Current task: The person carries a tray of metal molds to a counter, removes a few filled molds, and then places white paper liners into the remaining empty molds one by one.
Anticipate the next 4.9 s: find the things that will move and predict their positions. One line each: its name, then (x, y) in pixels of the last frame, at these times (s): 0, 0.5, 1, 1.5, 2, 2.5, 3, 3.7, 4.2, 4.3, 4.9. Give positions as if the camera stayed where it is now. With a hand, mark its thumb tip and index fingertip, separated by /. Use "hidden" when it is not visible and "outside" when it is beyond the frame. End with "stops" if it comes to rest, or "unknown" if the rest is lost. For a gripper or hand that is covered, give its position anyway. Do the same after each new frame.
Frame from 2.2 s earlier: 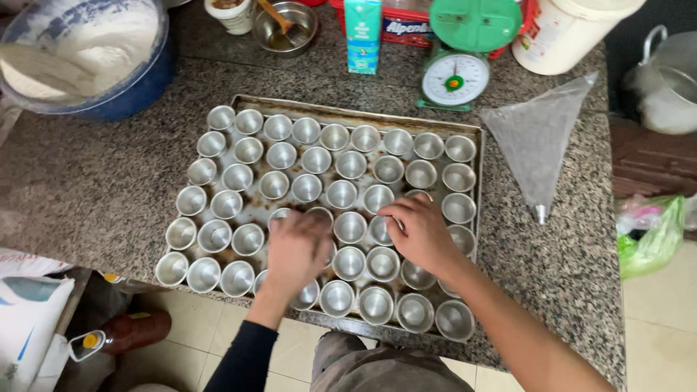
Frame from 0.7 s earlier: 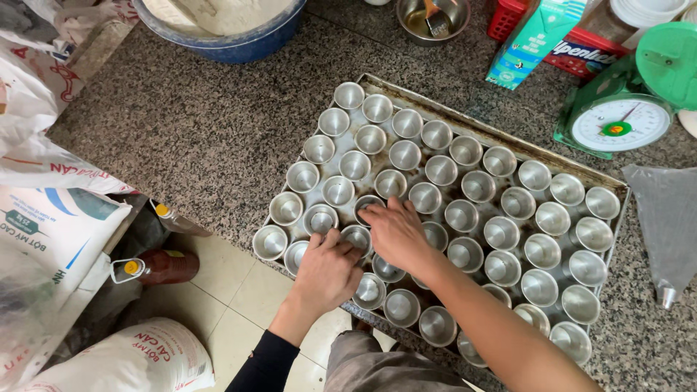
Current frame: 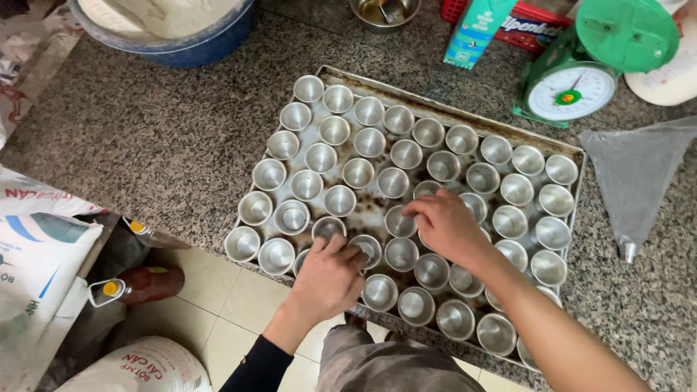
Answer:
small metal mold: (401, 221) (399, 222) (396, 220) (382, 218) (384, 225) stops
small metal mold: (441, 237) (441, 237) (441, 237) (441, 237) (441, 237) (409, 237) hidden hidden hidden hidden (421, 236)
small metal mold: (477, 247) (477, 247) (477, 247) (477, 247) (477, 247) (468, 253) (462, 251) stops
left hand: (359, 282)/(362, 263) (372, 280)/(369, 268) (398, 294)/(390, 286) (397, 300)/(403, 274) (422, 278)/(431, 251) (425, 264)/(420, 254) (451, 255)/(460, 233) (457, 231)/(463, 214) (460, 241)/(469, 226) (457, 239)/(465, 226) (450, 270)/(463, 258)
right hand: (421, 217)/(408, 216) (414, 234)/(401, 225) (414, 232)/(400, 225) (397, 231)/(383, 223) (484, 230)/(467, 224) (473, 263)/(465, 254) (462, 266)/(456, 252) (487, 255)/(482, 244) (503, 248)/(495, 233) (511, 248)/(503, 233) (496, 287)/(488, 277)

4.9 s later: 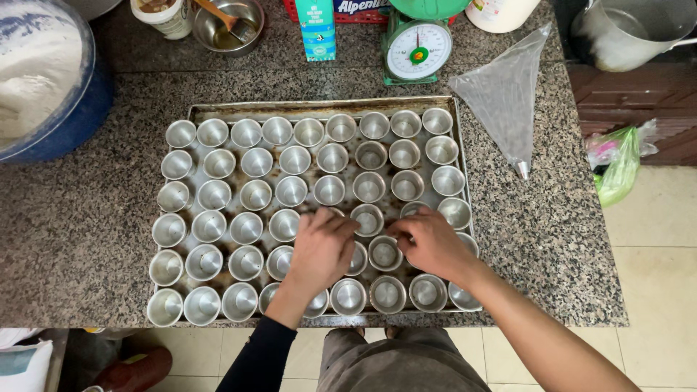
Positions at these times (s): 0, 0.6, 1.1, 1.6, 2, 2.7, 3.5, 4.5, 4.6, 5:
small metal mold: (367, 220) (367, 220) (367, 220) (367, 220) (363, 221) (352, 231) (411, 281) hidden hidden hidden
left hand: (348, 241)/(356, 226) (363, 273)/(352, 251) (330, 275)/(319, 258) (303, 267)/(291, 248) (285, 280)/(275, 263) (295, 281)/(287, 264) (426, 325)/(424, 312) outside unknown
right hand: (399, 239)/(391, 233) (384, 226)/(379, 222) (356, 273)/(356, 238) (353, 257)/(358, 227) (350, 230)/(356, 215) (339, 242)/(344, 227) (640, 272)/(608, 288) unknown

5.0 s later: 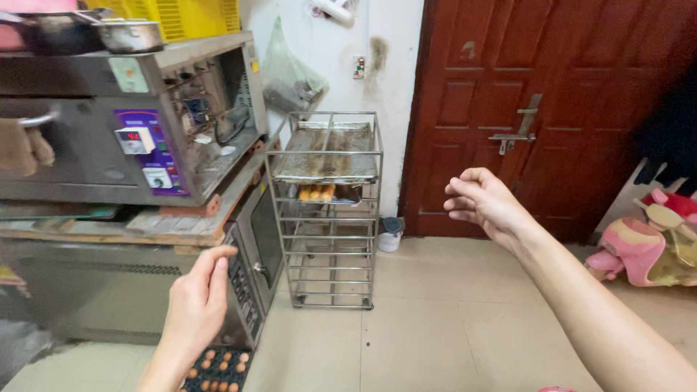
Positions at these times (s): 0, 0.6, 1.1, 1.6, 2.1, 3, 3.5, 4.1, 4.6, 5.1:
long stack of white paper liners: (332, 11) (332, 11) (332, 11) (332, 11) (332, 11) (332, 11) (332, 11) (177, 22) (168, 9) outside
small bunch of white paper liners: hidden hidden hidden hidden hidden outside (195, 6) (196, 0) (205, 5) (252, 22)
left hand: (224, 264)/(232, 258) (299, 121)/(298, 128) (221, 53)/(218, 50) (153, 4)/outside outside outside outside (166, 5)/(155, 8) outside outside
right hand: (456, 182)/(459, 182) (419, 76)/(417, 89) (277, 21)/(274, 23) (199, 7)/outside (196, 9)/outside outside outside/(189, 9) outside/(191, 1) outside/(198, 4) (255, 17)/(245, 12)

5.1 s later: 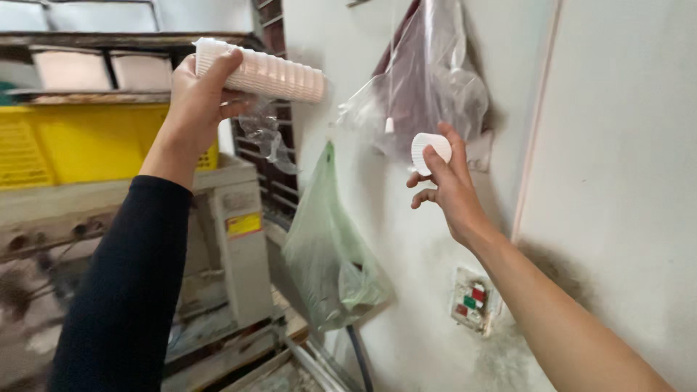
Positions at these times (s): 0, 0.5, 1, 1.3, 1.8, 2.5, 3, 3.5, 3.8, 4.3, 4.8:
long stack of white paper liners: (261, 72) (30, 364) outside outside outside outside outside hidden outside outside outside
small bunch of white paper liners: (430, 152) (354, 279) outside outside outside outside outside outside outside outside outside
left hand: (233, 55)/(232, 56) outside outside unknown
right hand: (432, 148)/(438, 128) (383, 264)/(338, 273) outside outside outside outside outside outside outside outside outside

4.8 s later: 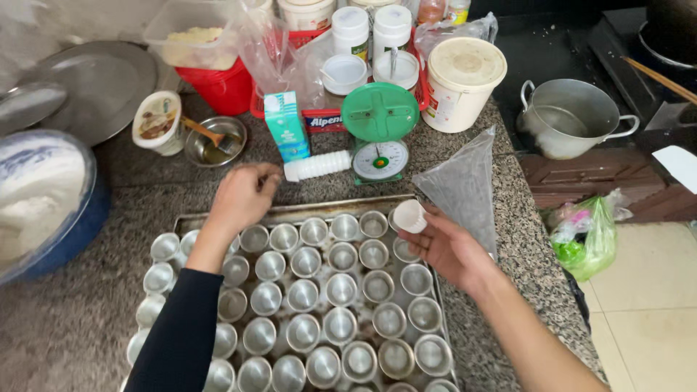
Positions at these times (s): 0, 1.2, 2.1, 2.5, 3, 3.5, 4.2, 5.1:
small bunch of white paper liners: (409, 216) (418, 232) (434, 259) (438, 252) (447, 254) (446, 256) (463, 252) (471, 250)
left hand: (277, 179)/(278, 172) (406, 251)/(404, 228) (446, 276)/(435, 272) (439, 268)/(434, 265) (442, 271)/(436, 268) (447, 269)/(439, 271) (399, 246)/(401, 240) (399, 234)/(399, 233)
right hand: (426, 214)/(412, 207) (433, 233)/(417, 219) (447, 261)/(428, 243) (448, 256)/(433, 237) (451, 256)/(435, 234) (449, 253)/(432, 236) (469, 244)/(455, 235) (478, 239)/(464, 238)

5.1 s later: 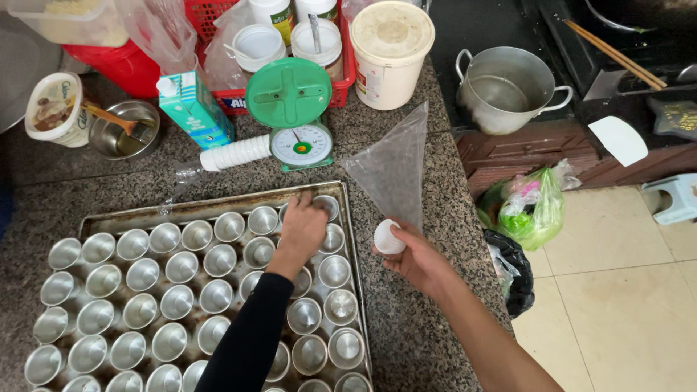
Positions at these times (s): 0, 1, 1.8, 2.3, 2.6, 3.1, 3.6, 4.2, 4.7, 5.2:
small bunch of white paper liners: (390, 236) (356, 250) (380, 243) (382, 244) (381, 246) (364, 256) (364, 271) (385, 266) (379, 269) (363, 281)
white paper liner: hidden hidden (318, 231) (328, 235) (328, 236) (322, 245) stops
white paper liner: hidden hidden hidden hidden hidden hidden (343, 267) (330, 273) (330, 273) (324, 279)
left hand: (320, 221)/(322, 219) (355, 267)/(344, 261) (318, 251)/(323, 246) (322, 251)/(326, 249) (323, 250)/(327, 246) (355, 269)/(352, 265) (339, 281)/(340, 274) (323, 297)/(329, 289) (326, 289)/(332, 282) (346, 302)/(342, 288)
right hand: (394, 226)/(385, 222) (354, 250)/(346, 227) (384, 239)/(378, 223) (387, 238)/(382, 226) (385, 241)/(379, 228) (364, 255)/(356, 233) (361, 266)/(354, 244) (388, 261)/(381, 245) (382, 263)/(377, 247) (359, 274)/(351, 251)

